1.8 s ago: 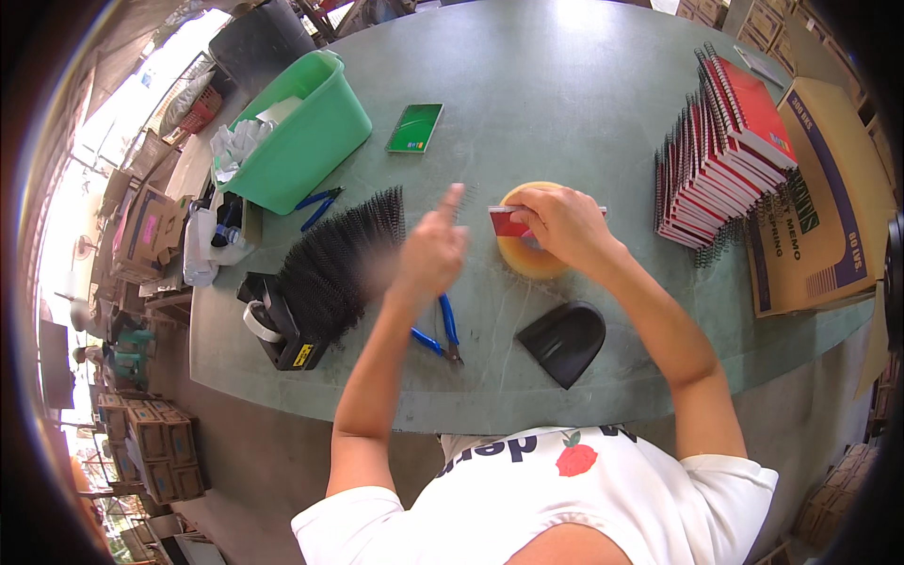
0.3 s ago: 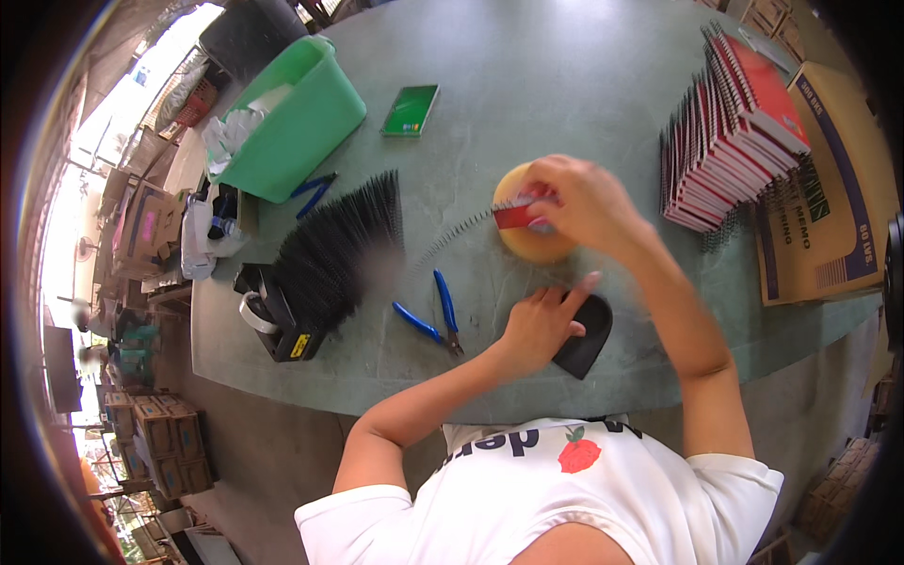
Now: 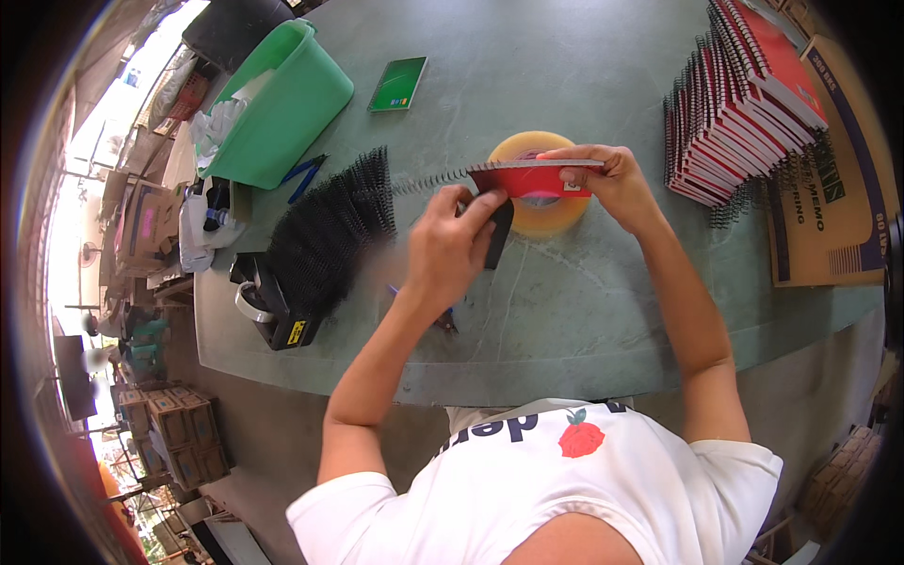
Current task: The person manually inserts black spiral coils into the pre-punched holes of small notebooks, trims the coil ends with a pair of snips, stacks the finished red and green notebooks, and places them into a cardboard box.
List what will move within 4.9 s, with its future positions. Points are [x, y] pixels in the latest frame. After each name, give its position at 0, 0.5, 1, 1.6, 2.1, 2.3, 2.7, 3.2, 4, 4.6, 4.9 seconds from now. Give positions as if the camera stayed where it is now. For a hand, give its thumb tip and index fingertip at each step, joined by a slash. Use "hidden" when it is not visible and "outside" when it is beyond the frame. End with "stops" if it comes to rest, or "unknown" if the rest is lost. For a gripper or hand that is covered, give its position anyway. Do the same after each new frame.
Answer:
red pocket notebook: [537, 178] [545, 188] [559, 193] [541, 199] [552, 199] [553, 196] [552, 191] [548, 197] [540, 185] [538, 184] [584, 195]
black spiral coil: [445, 177] [464, 168] [470, 179] [478, 191] [490, 192] [486, 194] [484, 198] [501, 185] [516, 174] [521, 167] [584, 171]
black rubber pad: [496, 230] [506, 212] [522, 180] [570, 279] stops
left hand: [477, 217]/[484, 185] [485, 196]/[495, 168] [513, 175]/[518, 145] [558, 238]/[567, 210] [551, 188]/[545, 170] [556, 196]/[553, 177] [549, 195]/[545, 170] [549, 190]/[547, 154] [588, 190]/[589, 165] [597, 203]/[602, 188] [572, 157]/[568, 110]
right hand: [563, 176]/[552, 161] [561, 194]/[550, 175] [566, 199]/[552, 175] [557, 202]/[547, 181] [580, 193]/[574, 175] [578, 184]/[567, 178] [567, 188]/[561, 178] [574, 190]/[562, 176] [588, 191]/[579, 188] [597, 203]/[588, 191] [624, 199]/[622, 184]

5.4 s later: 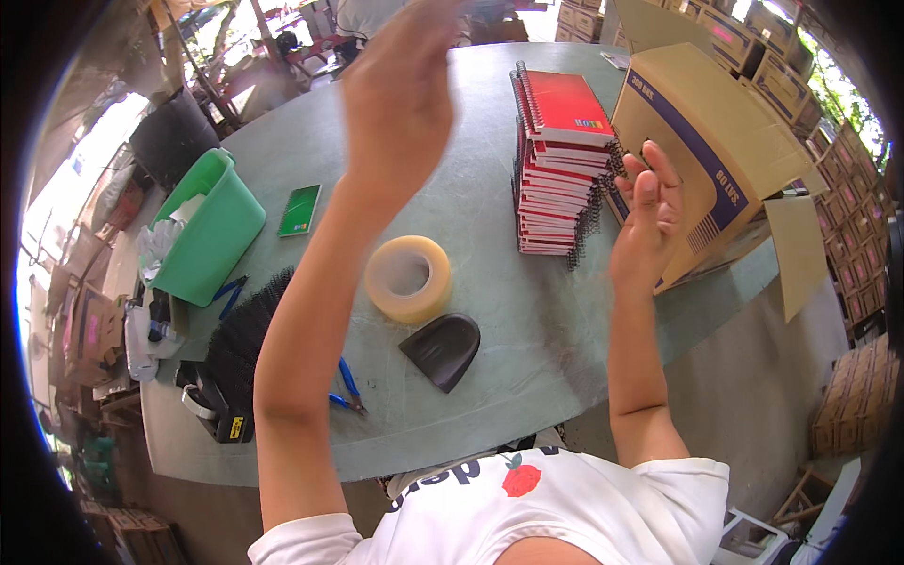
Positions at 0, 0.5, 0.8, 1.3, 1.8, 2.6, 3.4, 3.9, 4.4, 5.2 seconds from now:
red pocket notebook: [568, 103] [568, 103] [562, 105] [530, 119] [566, 122] [572, 131] [550, 93] [518, 63] [601, 34] [601, 34]
black spiral coil: [528, 96] [528, 96] [506, 109] [484, 122] [583, 100] [591, 110] [573, 84] [536, 60] hidden hidden
stack of red spiral notebooks: [562, 172] [562, 172] [555, 155] [528, 178] [554, 184] [562, 199] [543, 157] [518, 118] [636, 41] [636, 41]
large printed cardboard box: [709, 167] [709, 167] [709, 167] [709, 167] [709, 167] [709, 167] [709, 167] [709, 167] [709, 167] [703, 192]
left hand: [449, 54]/[469, 26] [540, 44]/[515, 45] [542, 43]/[523, 71] [495, 176]/[512, 184] [496, 233]/[484, 247] [488, 212]/[460, 202] [504, 203]/[511, 208] [495, 164]/[502, 165] [731, 88]/[726, 69] [751, 166]/[728, 161]
right hand: [644, 176]/[646, 149] [638, 97]/[603, 93] [593, 85]/[582, 91] [580, 185]/[552, 191] [572, 219]/[557, 201] [615, 213]/[592, 204] [554, 244]/[562, 225] [531, 188]/[544, 168] [575, 326]/[557, 288] [797, 188]/[782, 196]

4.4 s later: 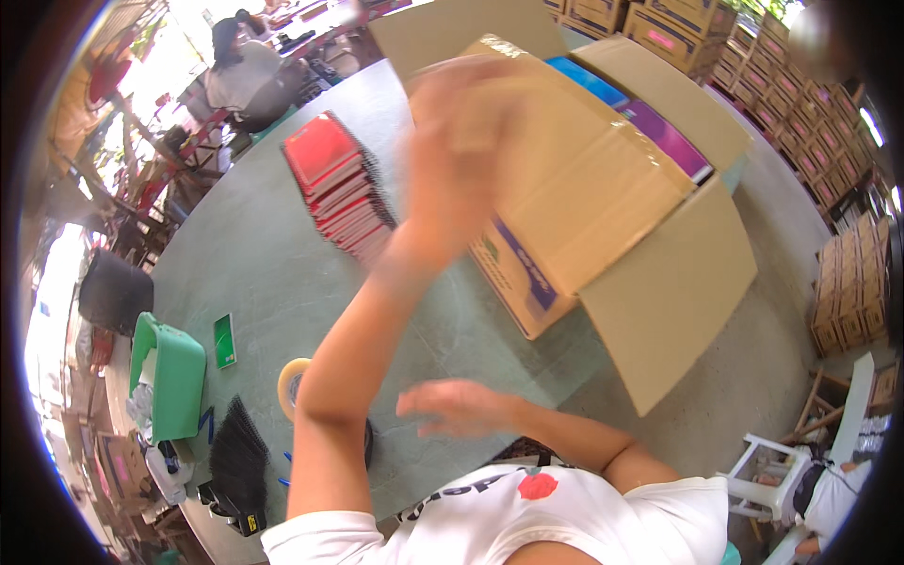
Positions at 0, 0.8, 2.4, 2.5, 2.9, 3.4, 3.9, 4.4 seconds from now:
large printed cardboard box: [572, 191] [572, 213] [585, 222] [583, 222] [584, 218] [583, 219] [584, 211] [581, 197]
stack of green unbound notebooks: hidden [634, 181] [626, 175] [626, 175] [621, 176] [625, 176] [639, 177] [226, 253]
left hand: [510, 127]/[501, 92] [565, 240]/[536, 232] [645, 148]/[615, 174] [643, 148]/[615, 173] [554, 113]/[554, 156] [568, 120]/[567, 169] [629, 164]/[620, 172] [89, 193]/[180, 95]
right hand: [425, 425]/[404, 393] [705, 158]/[688, 168] [724, 208]/[713, 209] [724, 207]/[713, 210] [723, 205]/[711, 205] [721, 206]/[708, 200] [716, 203]/[704, 193] [728, 191]/[718, 194]

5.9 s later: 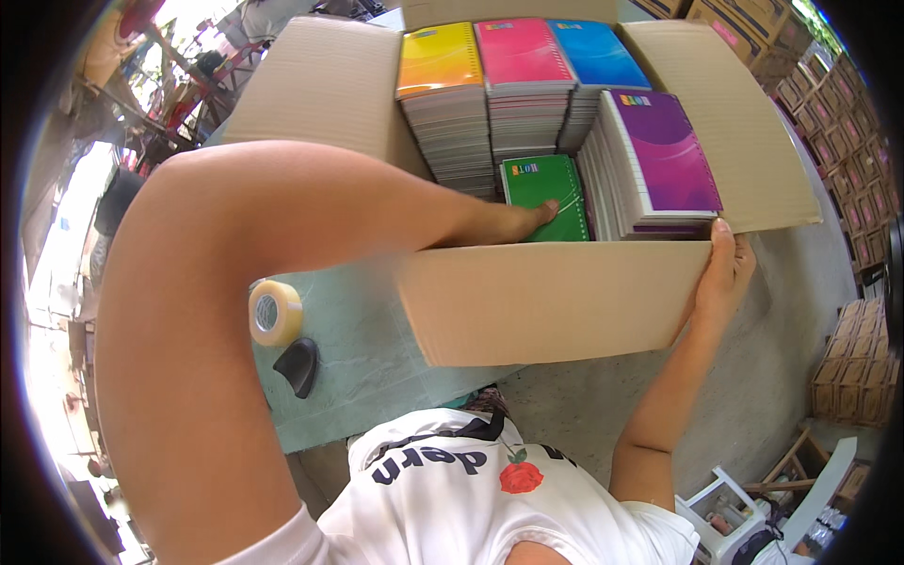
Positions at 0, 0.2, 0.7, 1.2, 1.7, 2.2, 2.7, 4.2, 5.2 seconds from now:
large printed cardboard box: [544, 198] [547, 193] [542, 190] [541, 197] [531, 197] [531, 193] [534, 192] [562, 145] [543, 196]
stack of green unbound notebooks: [544, 199] [554, 201] [567, 192] [567, 200] [557, 211] [557, 210] [556, 206] [213, 258] hidden
left hand: [563, 203]/[550, 231] [567, 197]/[560, 220] [591, 220]/[544, 211] [596, 195]/[538, 210] [570, 204]/[567, 228] [563, 186]/[568, 212] [576, 193]/[571, 211] [187, 248]/[214, 255] [553, 223]/[540, 249]
right hand: [723, 219]/[708, 214] [722, 222]/[707, 213] [732, 231]/[726, 220] [746, 249]/[741, 240] [732, 237]/[721, 223] [726, 230]/[712, 217] [718, 228]/[706, 216] [765, 211]/[745, 208] [719, 227]/[708, 215]

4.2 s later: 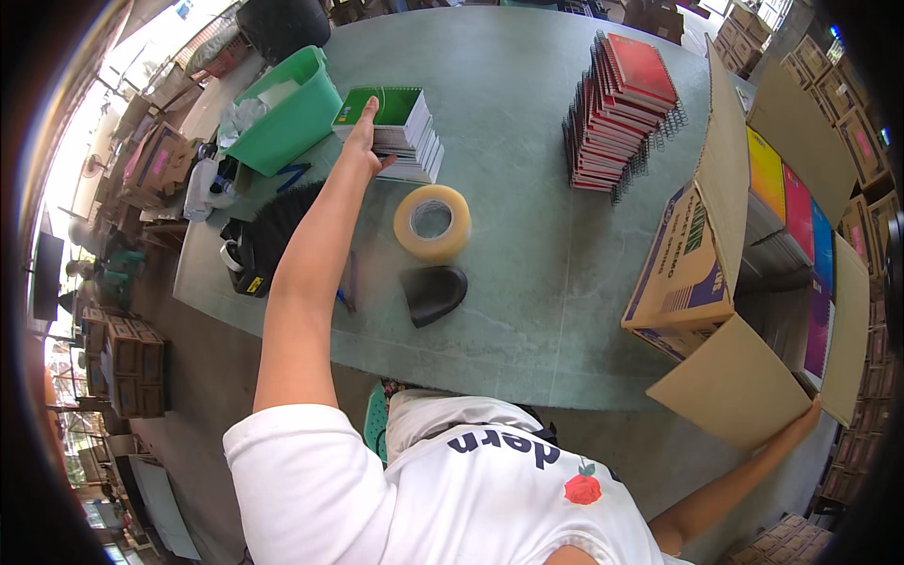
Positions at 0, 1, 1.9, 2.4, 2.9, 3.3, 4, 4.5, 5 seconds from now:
large printed cardboard box: [749, 268] [697, 288] [704, 278] [745, 284] [703, 263] stops
stack of green unbound notebooks: hidden [692, 314] [722, 306] [754, 145] [353, 83] [352, 86] [349, 99] [350, 91] [356, 95]
green pocket notebook: hidden hidden hidden [754, 118] [343, 77] [351, 75] [345, 85] [344, 77] [350, 76]
green plastic stool: [376, 421] [376, 421] [376, 421] [376, 421] [376, 421] [376, 421] [438, 395] [363, 420] [369, 429]
left hand: [375, 89]/[389, 117] [716, 318]/[690, 327] [735, 322]/[711, 328] unknown
right hand: [819, 401]/[809, 390] [808, 395]/[804, 383] [809, 393]/[803, 382] [814, 398]/[807, 388] [773, 486]/[790, 440] [361, 109]/[367, 75] [373, 74]/[374, 62] [370, 85]/[377, 59] [270, 436]/[229, 429]

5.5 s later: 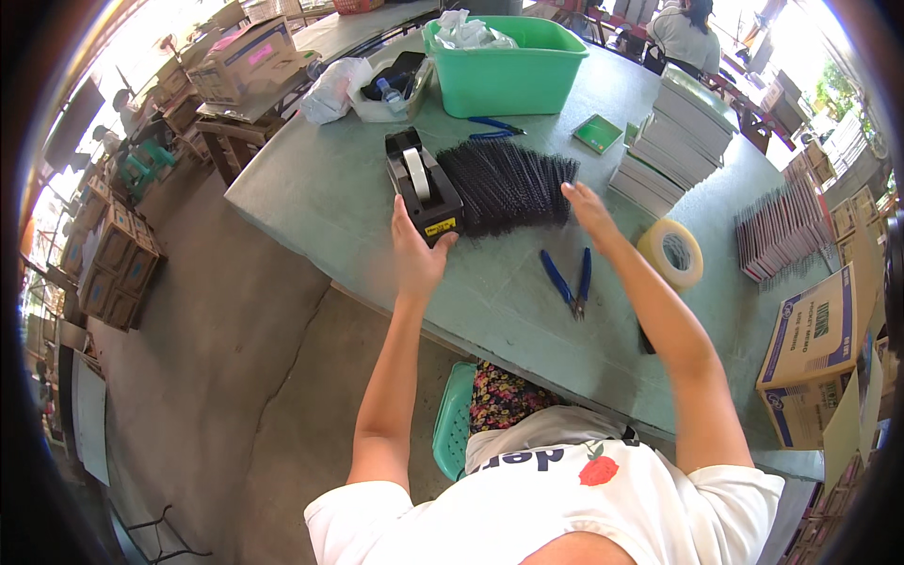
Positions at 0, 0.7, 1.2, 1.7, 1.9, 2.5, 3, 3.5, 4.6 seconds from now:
green pocket notebook: [701, 95] [701, 95] [701, 95] [701, 95] [694, 102] [736, 215] [668, 249] [656, 245] [669, 256]
black tape dispenser: [422, 185] [418, 169] stops
left hand: [445, 230]/[395, 198] [423, 226]/[396, 194] [416, 238]/[396, 207] [402, 244]/[398, 228] [442, 237]/[446, 227] [714, 229]/[717, 204] [670, 242]/[655, 221] [653, 213]/[636, 204] [660, 253]/[659, 238]
right hand: [565, 182]/[573, 187] [511, 202]/[509, 180] [690, 351]/[789, 355] [684, 87]/[677, 71] [681, 109]/[667, 87] [754, 230]/[776, 201] [671, 262]/[680, 243] [679, 251]/[686, 254] [685, 258]/[696, 244]

